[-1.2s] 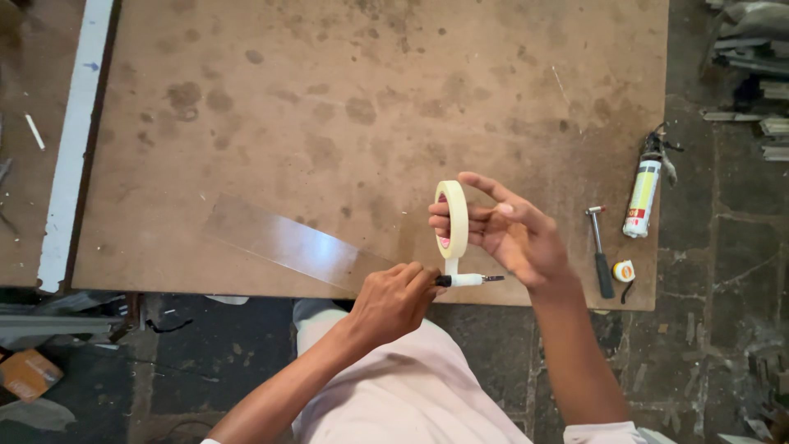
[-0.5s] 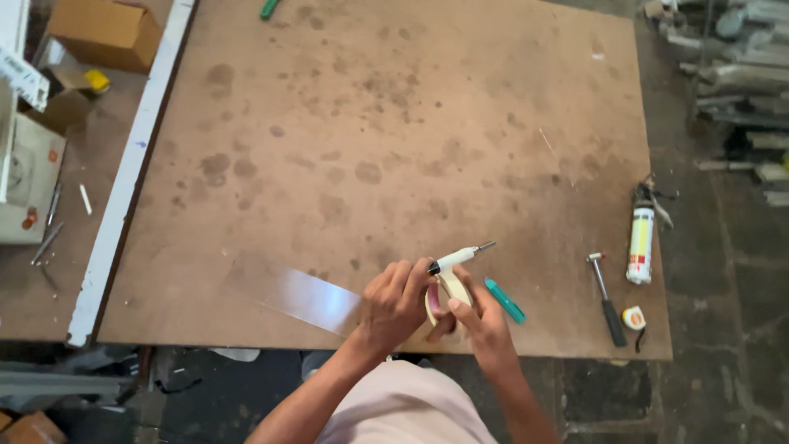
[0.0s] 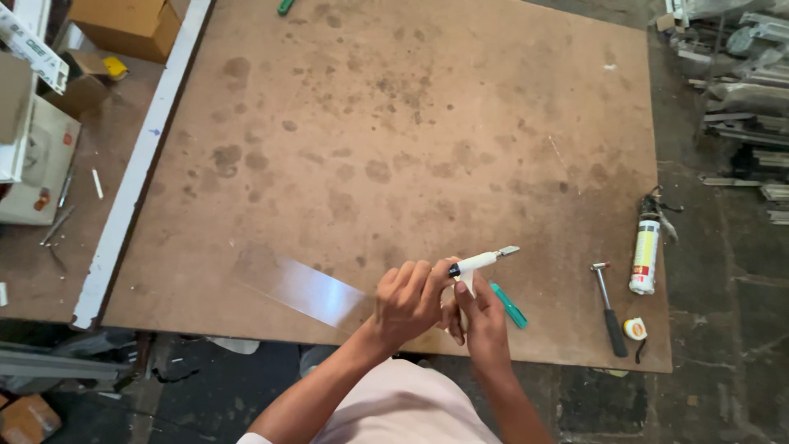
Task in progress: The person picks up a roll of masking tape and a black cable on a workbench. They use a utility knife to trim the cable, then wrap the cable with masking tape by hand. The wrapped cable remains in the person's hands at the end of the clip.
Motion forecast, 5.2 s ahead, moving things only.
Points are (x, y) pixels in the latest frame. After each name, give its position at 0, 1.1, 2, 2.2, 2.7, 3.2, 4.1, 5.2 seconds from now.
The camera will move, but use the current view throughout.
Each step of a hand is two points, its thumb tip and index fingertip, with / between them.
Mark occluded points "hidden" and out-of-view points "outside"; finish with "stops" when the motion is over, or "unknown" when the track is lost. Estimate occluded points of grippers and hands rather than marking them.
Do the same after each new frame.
roll of masking tape: (462, 308) (462, 262) (455, 317) (449, 310) (456, 319) (447, 298) (459, 307) (438, 317)
tape-wrapped pen-shaped cutter with metal tip: (471, 264) (463, 318) (457, 261) (467, 270) (470, 273) (478, 324) (440, 267) (437, 297)
left hand: (452, 278)/(444, 260) (440, 326)/(436, 319) (431, 272)/(425, 257) (436, 283)/(437, 265) (450, 286)/(439, 269) (445, 330)/(446, 310) (421, 284)/(417, 272) (427, 301)/(422, 315)
right hand: (462, 281)/(447, 269) (503, 253)/(469, 217) (485, 334)/(469, 279) (467, 292)/(451, 272) (461, 294)/(447, 290) (485, 265)/(446, 256) (497, 341)/(471, 274) (432, 314)/(431, 306)

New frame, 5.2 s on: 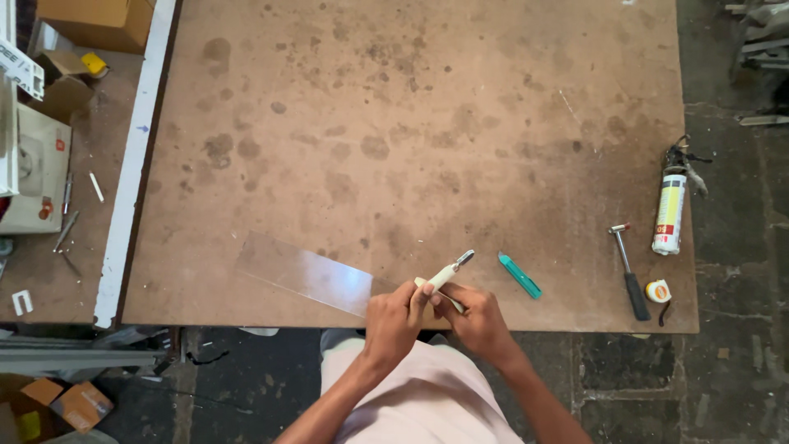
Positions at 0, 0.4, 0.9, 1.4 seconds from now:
roll of masking tape: (441, 300) (440, 314) (449, 308) (477, 258)
tape-wrapped pen-shaped cutter with metal tip: (439, 279) (438, 294) (421, 293) (418, 285)
left hand: (428, 285)/(425, 297) (438, 307)/(437, 325) (397, 294)/(404, 342) (431, 313)/(404, 330)
right hand: (434, 297)/(433, 288) (439, 314)/(435, 305) (463, 297)/(454, 302) (461, 261)/(470, 233)

